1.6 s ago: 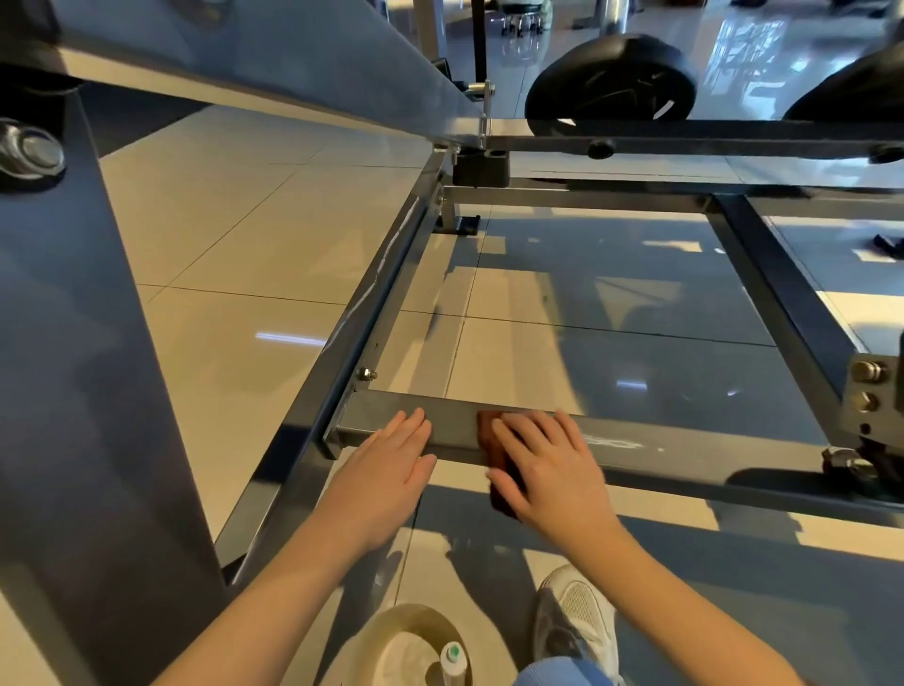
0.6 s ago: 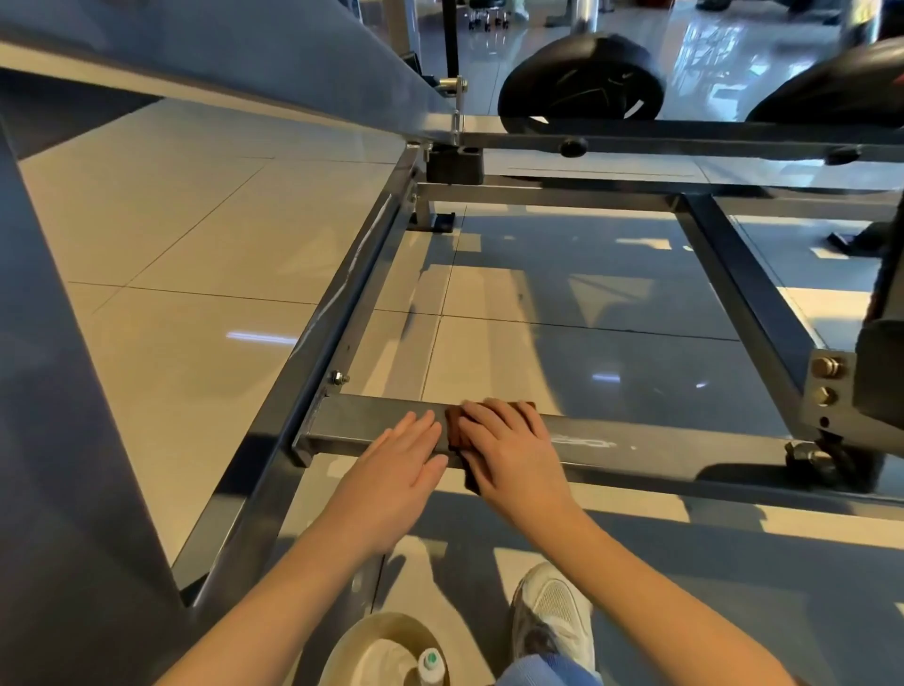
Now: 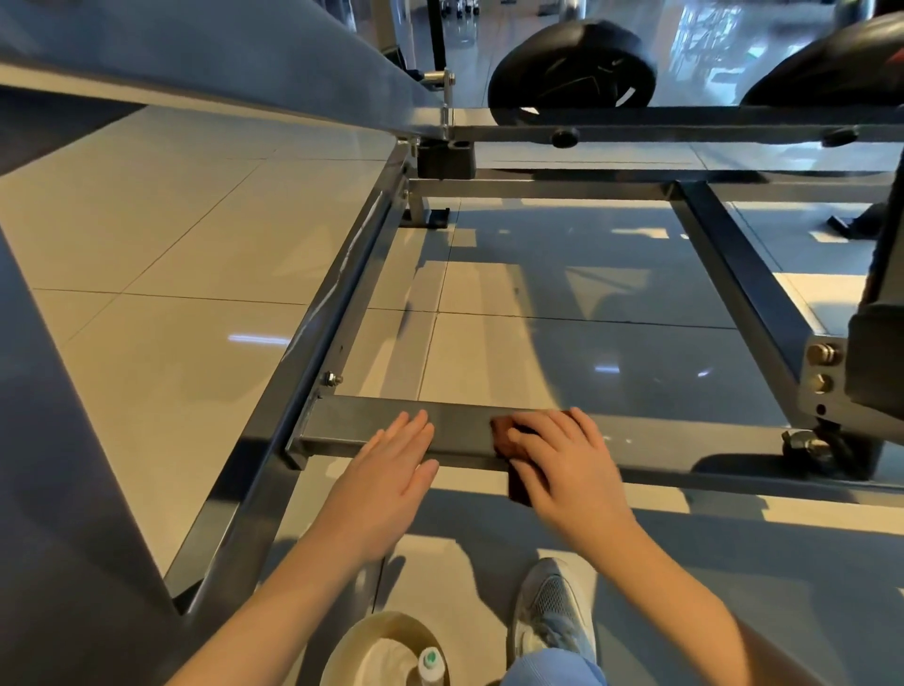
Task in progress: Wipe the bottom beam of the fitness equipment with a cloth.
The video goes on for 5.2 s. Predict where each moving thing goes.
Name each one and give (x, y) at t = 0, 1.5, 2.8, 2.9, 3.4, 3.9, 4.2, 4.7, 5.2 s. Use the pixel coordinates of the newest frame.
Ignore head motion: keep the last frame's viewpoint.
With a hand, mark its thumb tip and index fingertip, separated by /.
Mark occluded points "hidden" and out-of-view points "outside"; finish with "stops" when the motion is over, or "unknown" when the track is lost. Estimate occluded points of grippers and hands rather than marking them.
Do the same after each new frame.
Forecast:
reddish-brown cleaning cloth: (517, 453) (528, 443) (540, 446) (569, 456) (569, 447) (577, 449) (626, 441) (595, 446) (605, 444)
left hand: (434, 449)/(435, 405) (475, 461)/(478, 413) (478, 456)/(479, 409) (476, 455)/(479, 408) (487, 447)/(487, 401) (520, 459)/(519, 412) (518, 453)/(519, 407) (522, 457)/(518, 408) (532, 462)/(519, 409)
right hand: (517, 459)/(511, 444) (515, 402)/(505, 392) (537, 447)/(530, 438) (568, 465)/(559, 447) (570, 433)/(566, 421) (565, 442)/(562, 431) (608, 436)/(607, 425) (574, 441)/(573, 421) (582, 445)/(594, 419)

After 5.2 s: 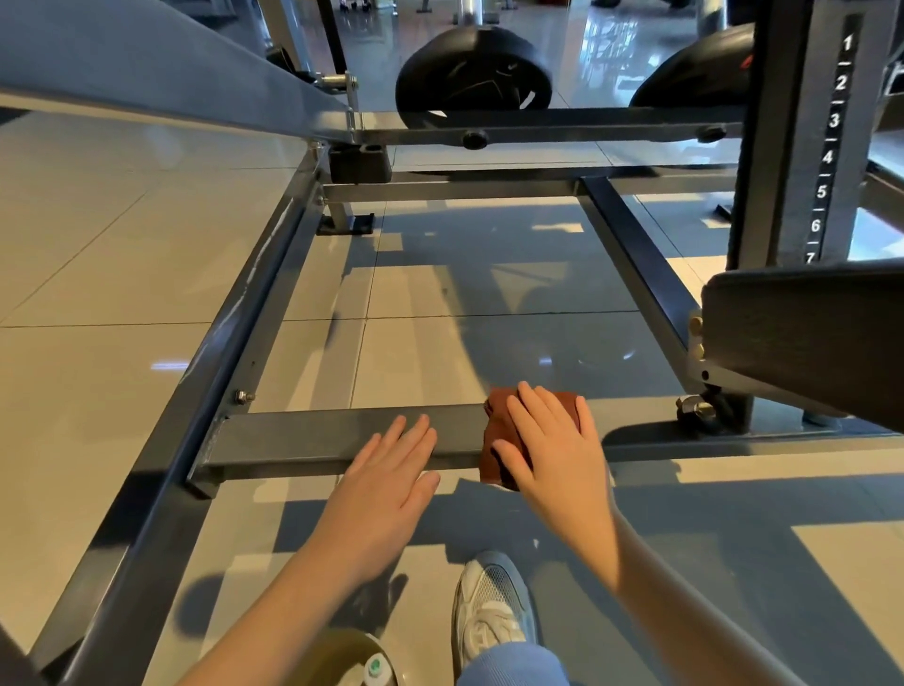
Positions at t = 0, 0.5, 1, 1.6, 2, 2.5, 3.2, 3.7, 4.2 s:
reddish-brown cleaning cloth: (523, 433) (506, 437) (493, 439) (484, 431) (432, 435) (411, 445) (322, 444) (296, 446) (301, 442)
left hand: (445, 459)/(436, 408) (435, 469)/(433, 412) (428, 455)/(433, 407) (385, 460)/(391, 411) (350, 466)/(355, 420) (378, 430)/(374, 379) (352, 440)/(339, 397) (318, 426)/(311, 386) (318, 414)/(314, 379)
right hand: (500, 436)/(512, 410) (505, 443)/(496, 424) (485, 456)/(484, 426) (474, 448)/(482, 422) (420, 441)/(420, 400) (453, 409)/(446, 375) (458, 414)/(459, 384) (459, 413)/(466, 404) (461, 401)/(465, 408)

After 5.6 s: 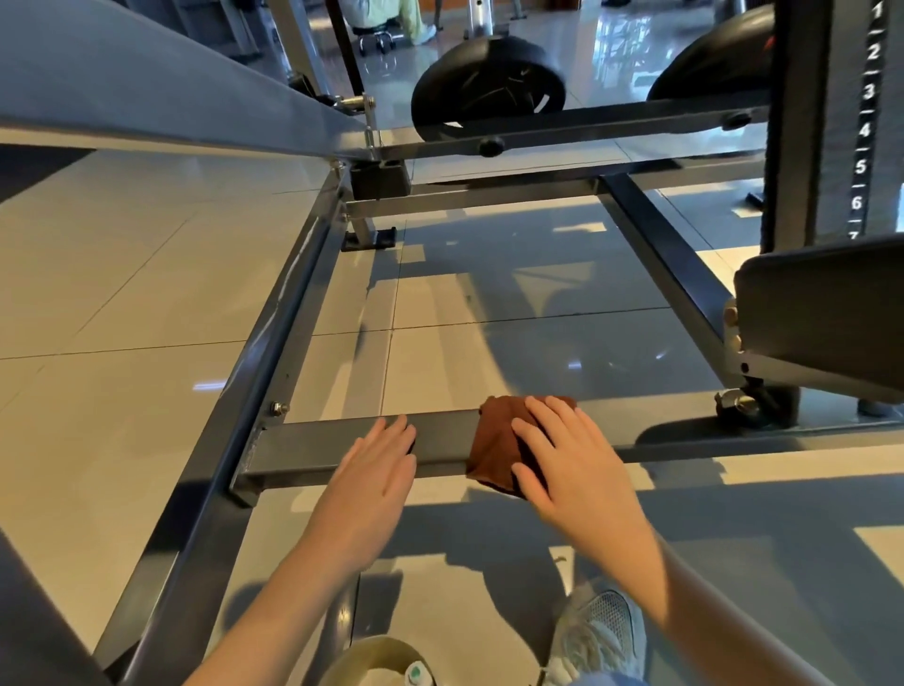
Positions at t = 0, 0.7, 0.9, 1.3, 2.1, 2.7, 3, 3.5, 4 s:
reddish-brown cleaning cloth: (508, 443) (519, 478) (492, 528) hidden hidden hidden hidden hidden outside
left hand: (406, 447)/(414, 414) (449, 466)/(453, 430) (443, 456)/(453, 408) unknown
right hand: (516, 463)/(520, 436) (532, 466)/(519, 425) (512, 516)/(489, 456) unknown

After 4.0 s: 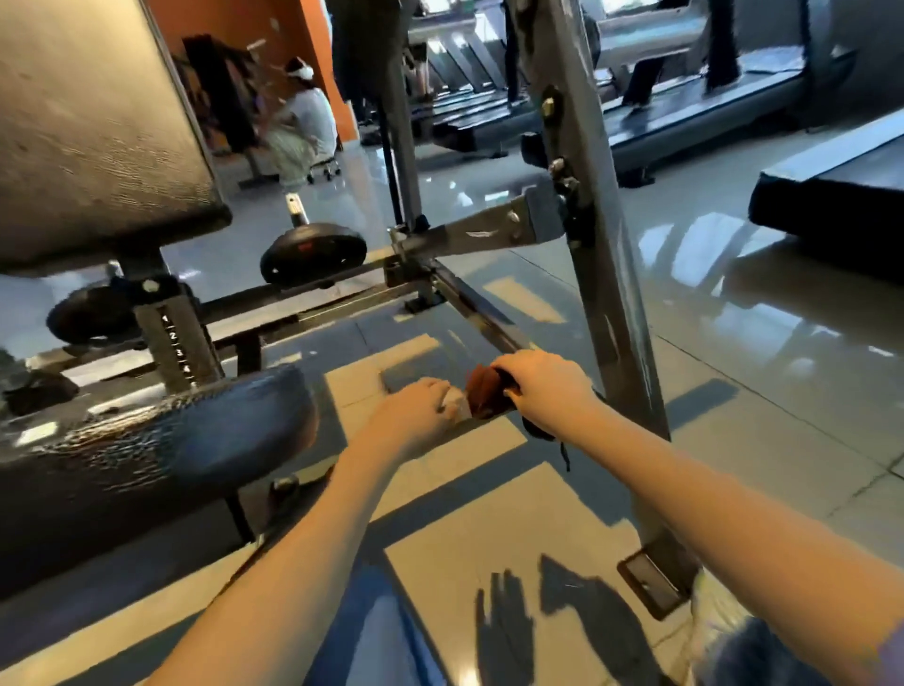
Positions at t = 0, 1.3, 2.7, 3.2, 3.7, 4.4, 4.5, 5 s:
reddish-brown cleaning cloth: (492, 393) (452, 410) (454, 419) (456, 418) (438, 427) (419, 443) (421, 443) (413, 447)
left hand: (455, 401)/(450, 378) (434, 429)/(422, 417) unknown
right hand: (504, 378)/(492, 363) (446, 416)/(443, 415) (445, 423)/(441, 421) (428, 403)/(430, 412) (409, 417)/(402, 404) (454, 402)/(451, 401) (447, 397)/(445, 396) (439, 404)/(439, 405)

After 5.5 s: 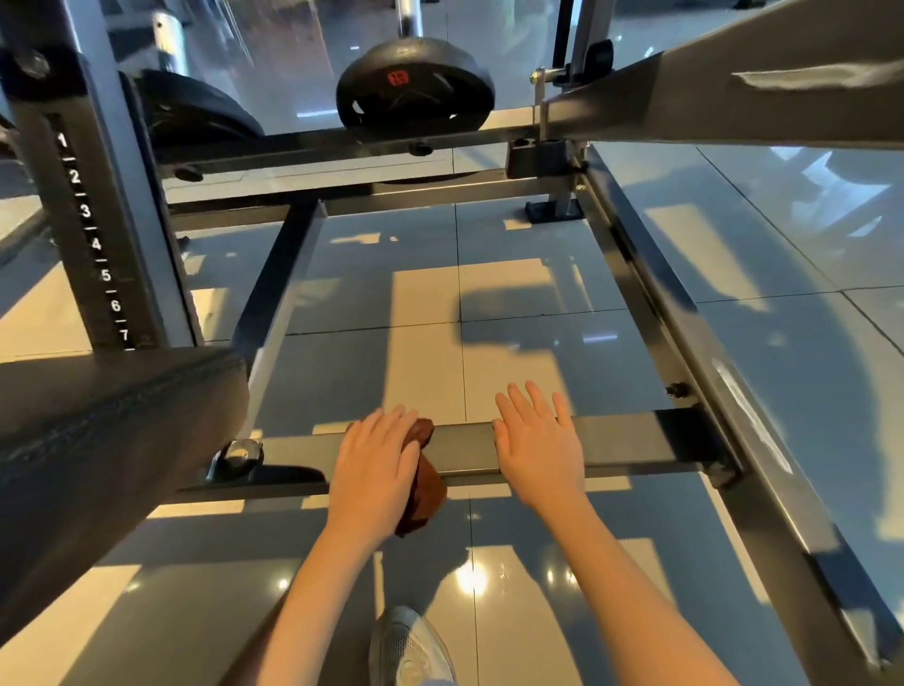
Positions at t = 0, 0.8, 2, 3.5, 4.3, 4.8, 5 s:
reddish-brown cleaning cloth: (410, 472) (432, 476) (433, 471) (481, 467) (563, 441) (556, 439) (585, 435)
left hand: (408, 436)/(413, 412) (444, 450)/(443, 412) (443, 433)/(438, 398) (496, 434)/(480, 394) (455, 472)/(458, 418) (501, 461)/(490, 415) (501, 454)/(498, 409)
right hand: (501, 423)/(507, 417) (497, 417)/(500, 402) (497, 419)/(497, 394) (558, 439)/(541, 407) (552, 448)/(560, 441) (544, 455)/(551, 435) (580, 441)/(581, 426)

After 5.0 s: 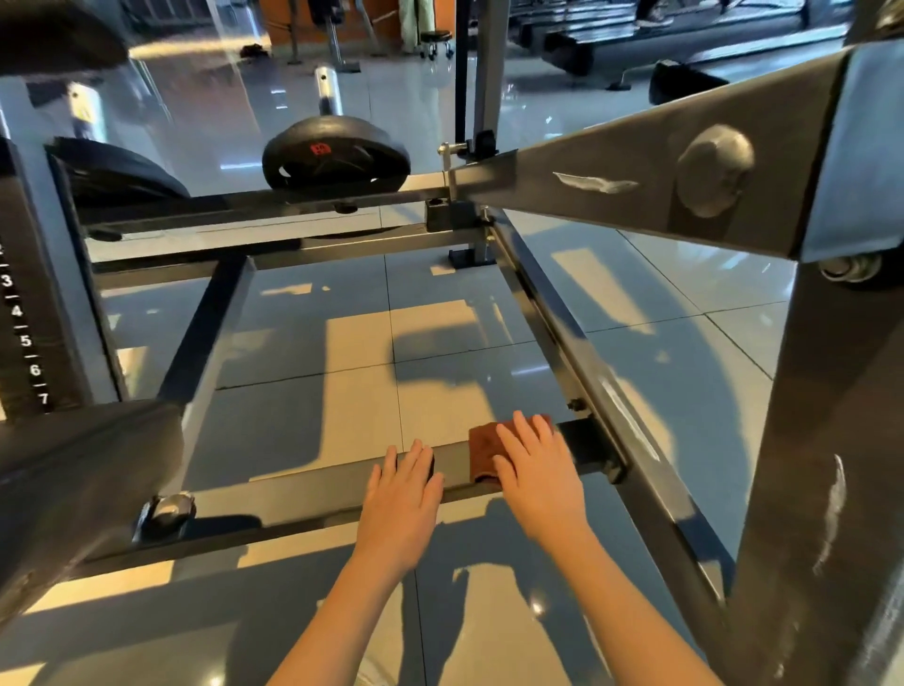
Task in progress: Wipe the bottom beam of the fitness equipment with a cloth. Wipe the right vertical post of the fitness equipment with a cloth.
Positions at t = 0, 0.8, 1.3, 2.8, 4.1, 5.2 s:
reddish-brown cleaning cloth: (504, 450) (536, 466) (517, 338) (601, 184) (553, 195) (563, 151)
left hand: (431, 474)/(426, 435) (554, 461)/(532, 426) (490, 315)/(496, 289) (590, 147)/(598, 107) (535, 161)/(540, 149) (578, 86)/(617, 81)
right hand: (499, 455)/(502, 443) (572, 451)/(569, 410) (667, 409)/(616, 362) outside/(728, 19) outside/(756, 1) outside

